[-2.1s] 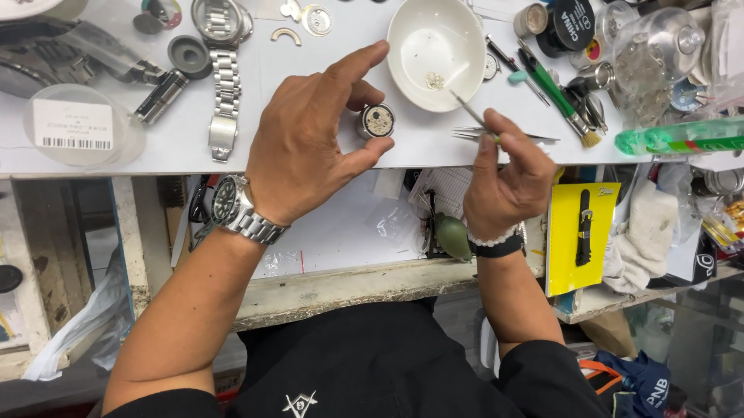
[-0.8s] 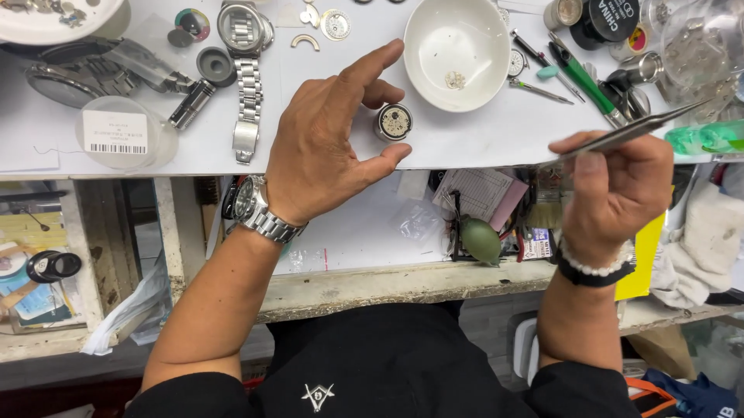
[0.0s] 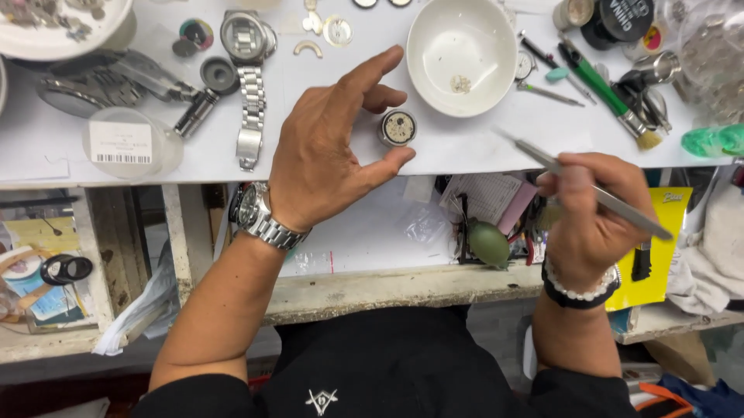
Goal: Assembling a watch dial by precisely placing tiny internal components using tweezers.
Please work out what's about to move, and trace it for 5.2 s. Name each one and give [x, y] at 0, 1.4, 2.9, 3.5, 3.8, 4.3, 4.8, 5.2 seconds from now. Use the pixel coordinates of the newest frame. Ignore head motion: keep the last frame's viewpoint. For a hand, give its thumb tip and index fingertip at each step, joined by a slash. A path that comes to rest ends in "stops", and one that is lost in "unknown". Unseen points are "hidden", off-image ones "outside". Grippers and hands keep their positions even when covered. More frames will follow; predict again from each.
steel tweezers: [585, 186] [482, 192] [452, 205] [488, 193] [459, 205] [457, 204] [507, 168] [458, 197]
tiny dark round watch part: [400, 121] [397, 123] [387, 132] [387, 130] [386, 130] [387, 130] [386, 127] [384, 119]
left hand: [410, 151]/[388, 59] [410, 149]/[387, 64] [407, 150]/[388, 62] [410, 144]/[384, 63] [409, 144]/[382, 63] [409, 145]/[385, 63] [408, 144]/[381, 61] [397, 141]/[378, 55]
right hand: [572, 168]/[567, 160] [468, 183]/[475, 174] [438, 197]/[442, 183] [470, 181]/[482, 165] [441, 194]/[449, 176] [440, 193]/[445, 177] [490, 153]/[500, 140] [442, 184]/[447, 171]

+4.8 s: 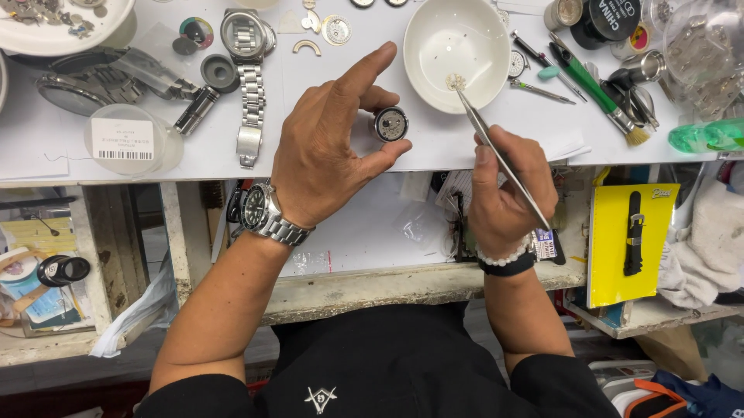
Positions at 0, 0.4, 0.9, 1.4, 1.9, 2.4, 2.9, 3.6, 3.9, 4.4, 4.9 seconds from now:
steel tweezers: [503, 161] [457, 190] [451, 189] [454, 187] [508, 160] [507, 185] [452, 196] [441, 193] [431, 198] [498, 158] [512, 156]
tiny dark round watch part: [386, 123] [383, 115] [385, 116] [385, 114] [386, 114] [385, 115] [385, 119] [384, 118] [385, 118] [462, 73] [469, 72]
left hand: [406, 141]/[382, 58] [396, 137]/[379, 51] [397, 139]/[382, 52] [397, 139]/[382, 51] [401, 141]/[380, 49] [393, 141]/[376, 45] [393, 145]/[377, 44] [394, 144]/[379, 49] [390, 143]/[381, 47] [400, 148]/[379, 45] [402, 141]/[379, 46]
right hand: [486, 148]/[496, 135] [440, 179]/[446, 165] [434, 178]/[437, 166] [439, 176]/[439, 166] [489, 144]/[502, 133] [484, 173]/[496, 160] [429, 185]/[438, 170] [424, 183]/[426, 169] [421, 187]/[416, 179] [482, 146]/[489, 136] [495, 143]/[509, 130]

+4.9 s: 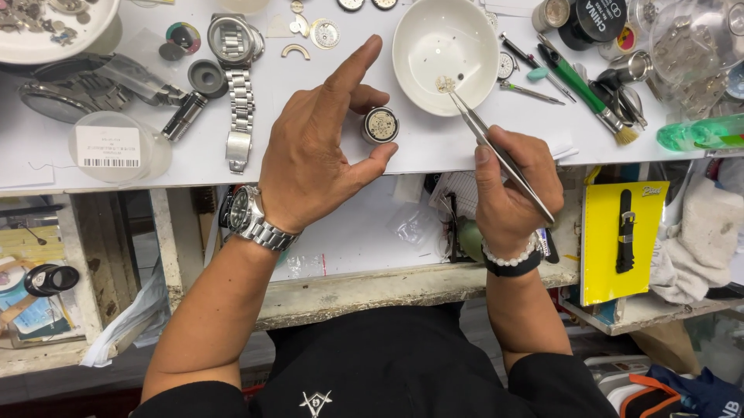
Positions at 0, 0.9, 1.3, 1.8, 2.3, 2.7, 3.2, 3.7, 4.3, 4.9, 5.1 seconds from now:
steel tweezers: [502, 158] [562, 117] [544, 110] [515, 149] [539, 143] [525, 135] [488, 177] [458, 180] [474, 165] stops
left hand: [392, 144]/[367, 50] [420, 173]/[406, 62] [420, 154]/[402, 57] [424, 150]/[400, 54] [426, 162]/[395, 49] [420, 164]/[377, 49] [393, 144]/[361, 45] [384, 145]/[361, 43] stops
right hand: [485, 146]/[498, 132] [555, 111]/[553, 80] [536, 111]/[541, 77] [505, 144]/[513, 134] [529, 140]/[538, 130] [519, 127]/[530, 116] [470, 168]/[487, 155] [432, 174]/[444, 157] [441, 162]/[447, 142] stops

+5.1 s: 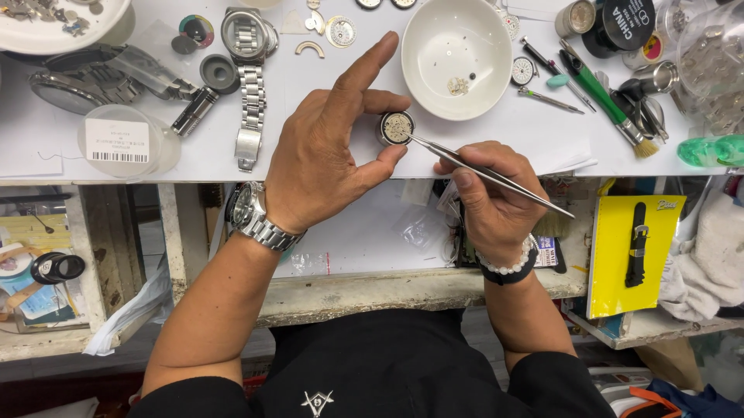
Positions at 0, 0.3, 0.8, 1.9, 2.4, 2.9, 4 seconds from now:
steel tweezers: [493, 176] [492, 176] [479, 193] [475, 193] [474, 197] [519, 174] [470, 192]
right hand: [460, 169]/[465, 153] [458, 170]/[465, 152] [450, 184]/[455, 170] [445, 184]/[454, 171] [448, 184]/[456, 175] [497, 162]/[512, 149] [447, 183]/[455, 169]

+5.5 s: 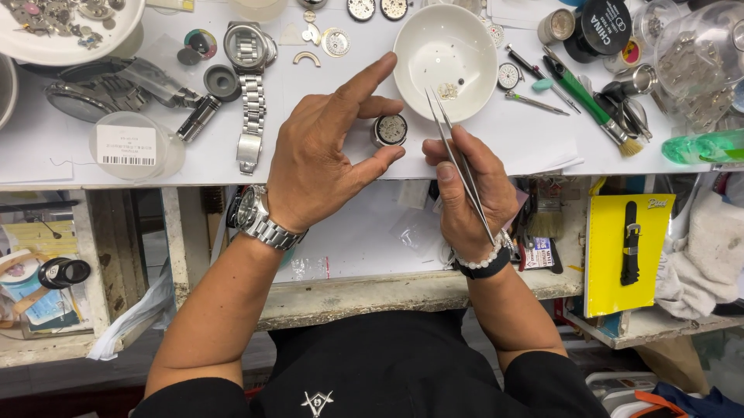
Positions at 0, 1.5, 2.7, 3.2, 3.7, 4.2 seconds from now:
steel tweezers: [460, 168] [459, 194] [466, 191] [470, 189] [465, 190] [455, 197]
left hand: [402, 152]/[383, 65] [403, 149]/[368, 50] [394, 149]/[371, 53] [389, 148]/[372, 53] [388, 149]/[375, 56] [395, 149]/[370, 54]
right hand: [445, 167]/[462, 133] [425, 166]/[426, 154] [424, 164]/[424, 152] [426, 163]/[423, 153] [425, 165]/[423, 155] [420, 168]/[420, 157]

